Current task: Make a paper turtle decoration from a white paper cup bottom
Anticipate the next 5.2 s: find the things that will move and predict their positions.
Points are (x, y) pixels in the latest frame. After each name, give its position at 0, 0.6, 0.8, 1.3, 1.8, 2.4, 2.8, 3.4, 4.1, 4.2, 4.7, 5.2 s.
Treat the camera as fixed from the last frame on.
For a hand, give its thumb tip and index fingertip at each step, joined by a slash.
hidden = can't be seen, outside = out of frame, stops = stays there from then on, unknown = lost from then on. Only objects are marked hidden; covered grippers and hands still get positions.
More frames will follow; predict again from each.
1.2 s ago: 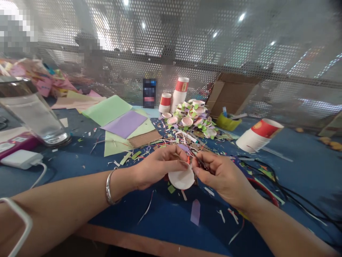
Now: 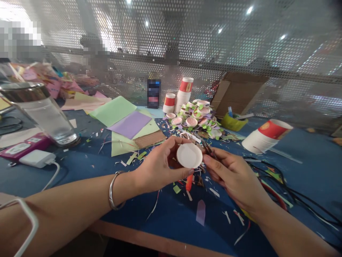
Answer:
larger white paper cup bottom: (190, 156) (190, 156) (190, 157) (189, 154) (182, 157) (182, 159) (182, 158) (183, 157) stops
small metal snips: (209, 151) (210, 153) (208, 153) (207, 154) (197, 171) (196, 172) (196, 174) (198, 169) (200, 166) (200, 166) (203, 163) (204, 160)
left hand: (198, 172)/(191, 147) (196, 174)/(191, 147) (197, 175)/(191, 148) (195, 173)/(189, 144) (193, 154)/(180, 161) (195, 157)/(184, 164) (194, 161)/(183, 162) unknown
right hand: (202, 156)/(197, 157) (201, 156)/(197, 160) (201, 157)/(196, 159) (202, 160)/(200, 166) (193, 175)/(192, 179) (191, 176)/(196, 188) (190, 178)/(195, 189) (193, 173)/(201, 182) (193, 172)/(200, 176) (193, 173)/(202, 178) (195, 169)/(203, 174) (193, 164)/(197, 167)

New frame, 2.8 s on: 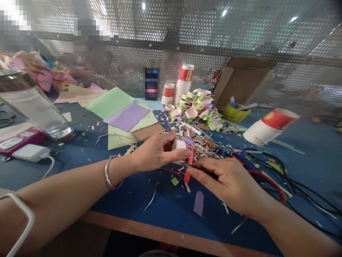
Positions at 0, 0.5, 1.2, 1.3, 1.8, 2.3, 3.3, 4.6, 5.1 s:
larger white paper cup bottom: (180, 151) (181, 149) (182, 147) (183, 147) (181, 144) (180, 147) (187, 167) (186, 159) (186, 159)
small metal snips: (194, 166) (196, 161) (199, 159) (199, 159) (202, 155) (202, 152) (206, 152) (201, 152) (201, 153)
right hand: (188, 170)/(194, 181) (191, 165)/(199, 174) (191, 165)/(199, 168) (191, 165)/(200, 170) (193, 161)/(201, 167) (191, 156)/(195, 159) (196, 154)/(199, 162) (196, 156)/(201, 169) (196, 157)/(203, 171)

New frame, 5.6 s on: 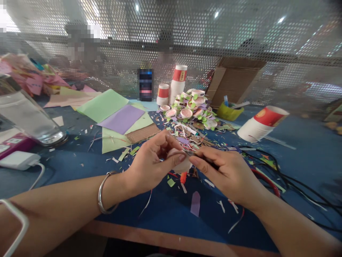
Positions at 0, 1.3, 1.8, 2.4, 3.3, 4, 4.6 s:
larger white paper cup bottom: (181, 163) (184, 164) (187, 167) (188, 177) (187, 186) stops
smaller white paper cup bottom: hidden hidden hidden (173, 142) (179, 151) (180, 155) (180, 155)
small metal snips: (196, 155) (203, 153) (205, 150) (201, 160) (201, 152) stops
left hand: (187, 155)/(178, 153) (186, 154)/(182, 146) (187, 151)/(192, 149) (170, 134)/(176, 134) (180, 139)/(184, 142) (185, 144)/(187, 148) (184, 142)/(187, 147)
right hand: (191, 159)/(201, 173) (188, 158)/(196, 159) (190, 156)/(198, 159) (190, 166)/(197, 171) (191, 154)/(195, 158) (192, 155)/(197, 163) (191, 155)/(198, 163)

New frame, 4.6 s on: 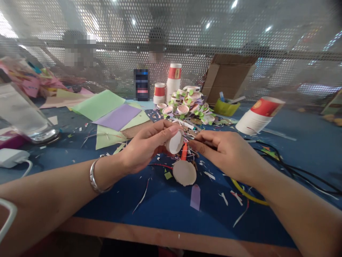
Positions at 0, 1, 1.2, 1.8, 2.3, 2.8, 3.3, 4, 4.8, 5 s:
smaller white paper cup bottom: (175, 141) (173, 146) (173, 148) (172, 151) (177, 152) (178, 157) (174, 163) (178, 153) (177, 149) (177, 149)
small metal snips: (196, 139) (193, 142) (194, 143) (195, 145) (195, 141) (197, 144) (198, 148) (199, 140) (193, 144) (193, 144)
left hand: (178, 126)/(182, 133) (181, 128)/(179, 143) (182, 129)/(180, 144) (182, 131)/(181, 141) (181, 135)/(184, 143) (186, 153)/(186, 157) (188, 159)/(182, 165) (188, 148)/(184, 150) (186, 148)/(178, 151) (187, 148)/(177, 151)
right hand: (187, 142)/(196, 152) (187, 144)/(196, 154) (186, 146)/(192, 155) (186, 148)/(191, 158) (182, 149)/(190, 151) (184, 154)/(191, 155) (182, 161)/(190, 162) (186, 149)/(190, 153) (183, 150)/(193, 156) (184, 152)/(195, 158)

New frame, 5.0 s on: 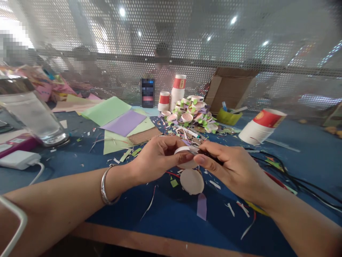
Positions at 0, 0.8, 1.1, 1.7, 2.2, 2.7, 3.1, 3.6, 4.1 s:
smaller white paper cup bottom: (186, 157) (188, 159) (188, 161) (185, 160) (179, 150) (177, 147) (178, 148) (178, 148) (180, 151)
small metal snips: (201, 153) (201, 153) (201, 154) (203, 151) (201, 144) (201, 148) stops
left hand: (196, 157)/(186, 159) (197, 160)/(184, 163) (198, 161)/(187, 163) (196, 157)/(190, 160) (190, 151)/(185, 148) (185, 153)/(181, 149) (185, 154)/(182, 150) (189, 155)/(179, 151) (195, 158)/(180, 152)
right hand: (193, 160)/(203, 167) (195, 159)/(208, 169) (196, 158)/(211, 170) (196, 153)/(215, 169) (195, 148)/(213, 163) (193, 153)/(199, 166) (193, 154)/(197, 167) (193, 152)/(204, 167) (194, 151)/(205, 167)

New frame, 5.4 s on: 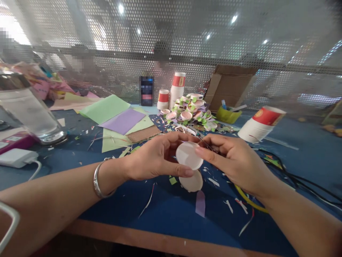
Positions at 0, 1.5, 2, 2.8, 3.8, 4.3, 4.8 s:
smaller white paper cup bottom: (189, 156) (179, 148) (176, 145) (176, 143) (175, 141) (175, 139) (180, 146)
small metal snips: (207, 145) (199, 145) (200, 144) (200, 147) (200, 149) (203, 146) (199, 145)
left hand: (194, 175)/(198, 145) (183, 158)/(184, 141) (187, 162)/(185, 137) (183, 153)/(182, 134) (188, 159)/(182, 134) (184, 153)/(184, 130) (179, 157)/(194, 137)
right hand: (192, 151)/(197, 155) (193, 150)/(199, 164) (194, 150)/(204, 166) (191, 151)/(197, 164) (190, 154)/(202, 170) (194, 149)/(211, 164) (192, 149)/(204, 165)

